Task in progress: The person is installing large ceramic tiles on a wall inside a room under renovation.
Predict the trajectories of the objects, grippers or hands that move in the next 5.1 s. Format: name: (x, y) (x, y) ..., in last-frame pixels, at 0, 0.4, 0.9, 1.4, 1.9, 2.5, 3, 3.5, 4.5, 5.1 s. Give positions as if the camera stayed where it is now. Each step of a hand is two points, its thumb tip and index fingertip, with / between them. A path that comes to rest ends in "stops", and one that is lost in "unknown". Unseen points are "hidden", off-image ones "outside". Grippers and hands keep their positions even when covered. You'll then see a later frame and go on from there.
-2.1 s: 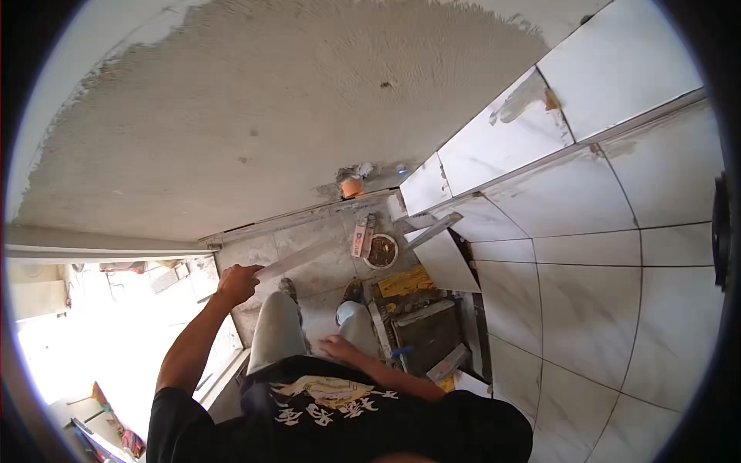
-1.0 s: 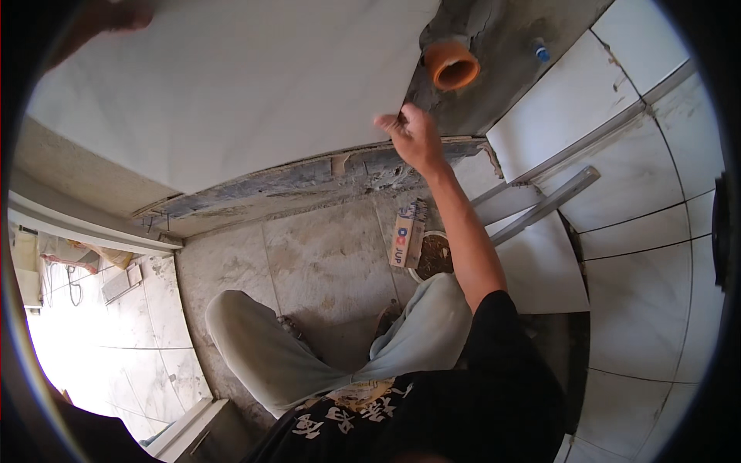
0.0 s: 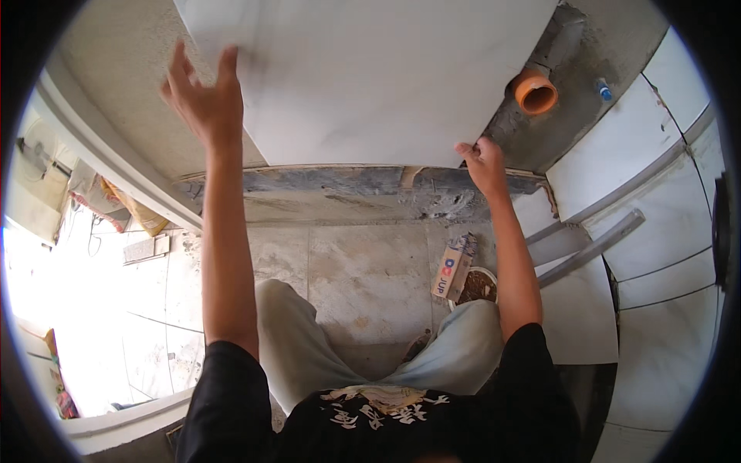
large white marble-patterned ceramic tile: (373, 58) (360, 63) (370, 60) (376, 59) (376, 60) (391, 66) (398, 42) (404, 58) (378, 62) (383, 60)
left hand: (236, 43)/(186, 38) (236, 93)/(228, 91) (239, 88)/(229, 90) (245, 87)/(232, 88) (247, 88)/(237, 92) (265, 92)/(254, 92) (269, 96)/(261, 93) (268, 90)/(263, 91) (252, 99)/(246, 96) (252, 96)/(247, 93)
right hand: (455, 144)/(464, 146) (455, 141)/(465, 142) (459, 142)/(467, 141) (462, 141)/(478, 136) (466, 144)/(481, 140) (479, 143)/(491, 140) (488, 140)/(500, 137) (493, 140)/(503, 130) (475, 142)/(484, 139) (477, 138)/(481, 136)

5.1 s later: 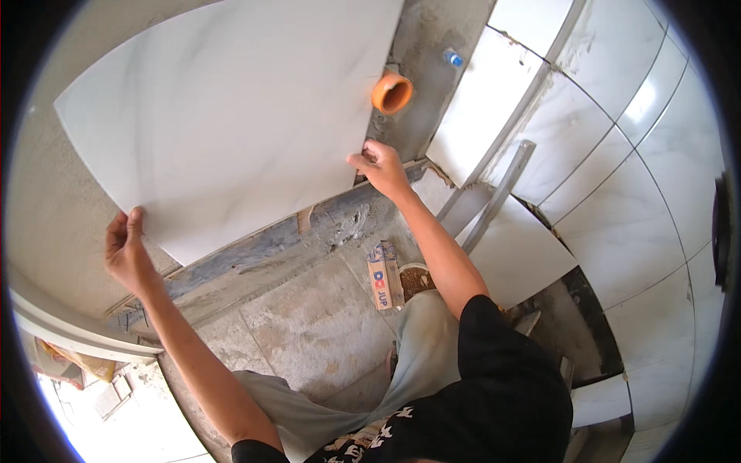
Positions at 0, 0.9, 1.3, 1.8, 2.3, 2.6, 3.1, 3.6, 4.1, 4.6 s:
large white marble-patterned ceramic tile: (237, 125) (255, 99) (252, 119) (245, 108) (255, 120) (250, 128) (259, 144) (272, 166) (266, 152) (252, 119)
left hand: (134, 210)/(128, 209) (184, 173)/(114, 173) (173, 170)/(103, 174) (133, 194)/(121, 187) (138, 191)/(126, 183) (144, 202)/(140, 201) (140, 207)/(129, 203) (141, 223)/(146, 227) (154, 225)/(152, 222) (158, 224)/(155, 222)
right hand: (348, 158)/(351, 155) (366, 150)/(369, 146) (368, 146)/(372, 141) (364, 150)/(363, 149) (363, 153)/(362, 151) (363, 159)/(363, 157) (359, 149)/(363, 151) (367, 140)/(369, 140) (366, 146)/(369, 147) (366, 150)/(366, 148)

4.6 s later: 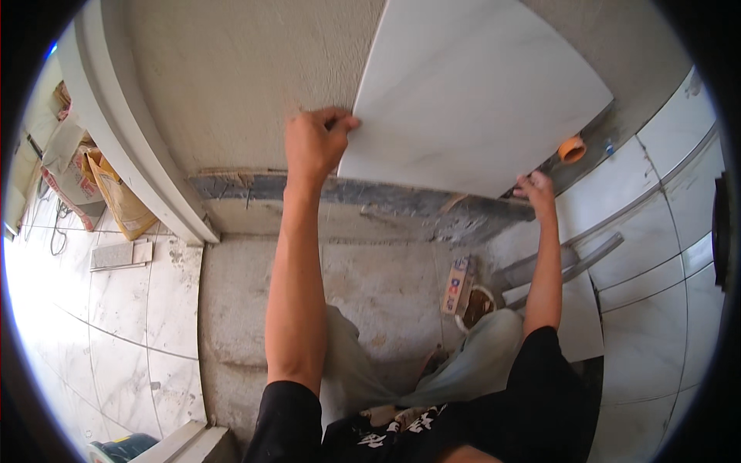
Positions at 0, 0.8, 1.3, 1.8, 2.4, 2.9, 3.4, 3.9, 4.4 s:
large white marble-patterned ceramic tile: (469, 98) (459, 91) (457, 86) (466, 90) (461, 96) (466, 85) stops
left hand: (352, 121)/(346, 117) (332, 99)/(323, 105) (312, 95)/(304, 107) (312, 88)/(305, 93) (321, 91)/(313, 99) (320, 92)/(309, 96) (313, 90)/(307, 95) stops
right hand: (519, 175)/(517, 174) (508, 175)/(505, 176) (516, 164)/(513, 168) (528, 152)/(524, 152) (531, 152)/(528, 152) (529, 154)/(528, 160) (529, 150)/(527, 154) stops

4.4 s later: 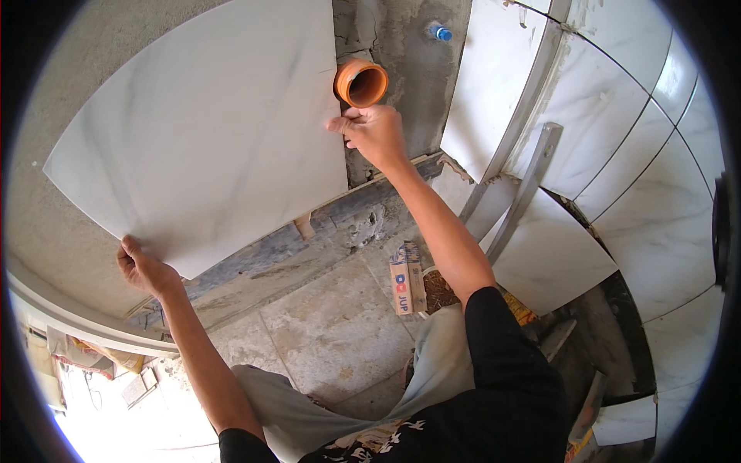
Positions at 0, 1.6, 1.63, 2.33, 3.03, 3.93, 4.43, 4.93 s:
large white marble-patterned ceramic tile: (208, 133) (226, 151) (223, 152) (220, 151) (217, 138) (215, 120) (211, 120) (206, 129)
left hand: (125, 239)/(131, 238) (132, 233)/(132, 230) (138, 232)/(136, 227) (144, 235)/(143, 243) (142, 234)/(144, 246) (65, 162)/(49, 152) (65, 163)/(54, 148) (88, 165)/(71, 147)
right hand: (326, 122)/(340, 123) (346, 116)/(354, 114) (346, 116)/(353, 114) (347, 120)/(352, 117) (339, 122)/(349, 119) (332, 128)/(340, 123) (340, 128)/(342, 118) (368, 138)/(369, 139)

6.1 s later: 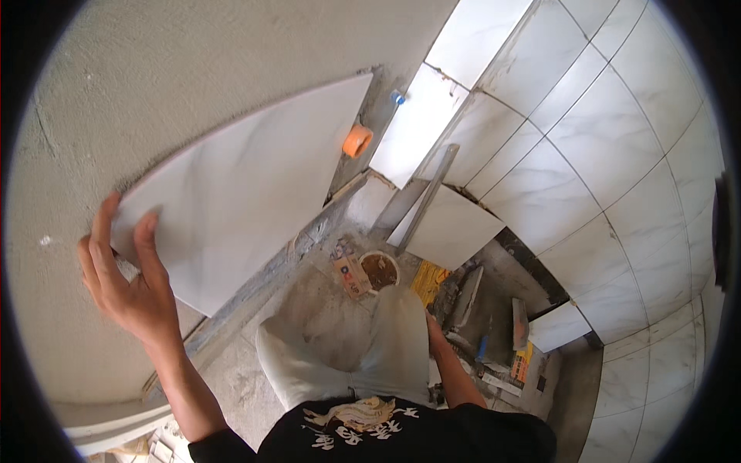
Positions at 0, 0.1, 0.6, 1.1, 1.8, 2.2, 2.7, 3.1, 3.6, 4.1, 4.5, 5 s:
large white marble-patterned ceramic tile: (249, 191) (261, 193) (255, 198) (254, 211) (246, 195) (247, 196) (242, 195) (249, 194) (242, 188) (263, 186) (271, 178) (292, 219)
left hand: (149, 216)/(119, 191) (144, 216)/(119, 187) (102, 225)/(97, 182) (124, 224)/(98, 189) (166, 254)/(151, 259) (167, 267)/(157, 280) (161, 266)/(150, 268) (116, 217)/(109, 212) (156, 261)/(148, 253) (214, 315)/(210, 311) stops
right hand: (422, 308)/(413, 311) (412, 310)/(406, 314) (357, 308)/(365, 307) (369, 281)/(372, 274) (351, 90)/(344, 90) (345, 101)/(343, 101) (347, 99)/(343, 96) (354, 94)/(347, 93) (354, 99)/(346, 97) (373, 105)/(365, 98) (378, 110)/(369, 94) (390, 119)/(380, 107)

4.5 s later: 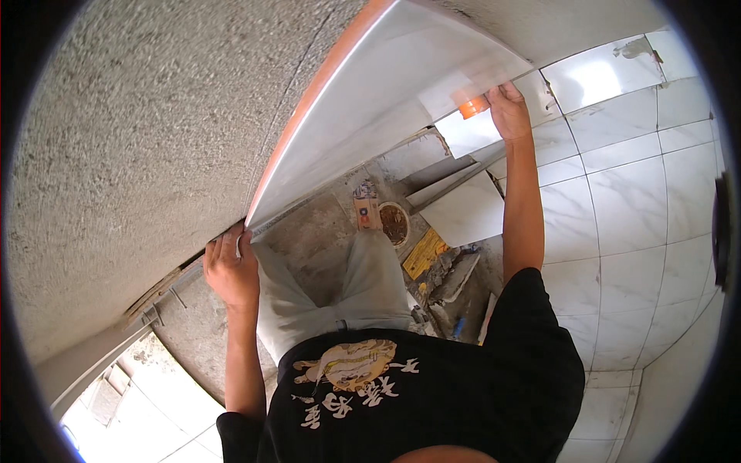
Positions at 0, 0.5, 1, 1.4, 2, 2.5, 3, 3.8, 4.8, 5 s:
large white marble-patterned ceramic tile: (376, 98) (384, 150) (390, 157) (360, 139) (380, 197) (397, 207) (352, 135) (334, 86) (318, 94) (322, 96)
left hand: (243, 234)/(240, 226) (244, 233)/(242, 228) (243, 235)/(240, 232) (242, 231)/(236, 234) (232, 240)/(229, 237) (215, 247)/(211, 244) (225, 235)/(222, 239) (222, 224)/(214, 226) (217, 226)/(212, 221) (223, 226)/(218, 220)
right hand: (491, 86)/(488, 67) (496, 100)/(493, 85) (495, 108)/(492, 97) (491, 106)/(486, 91) (498, 126)/(496, 122) (512, 132)/(498, 135) (484, 106)/(477, 96) (462, 72)/(458, 68) (465, 69)/(466, 71) (469, 73)/(467, 72)

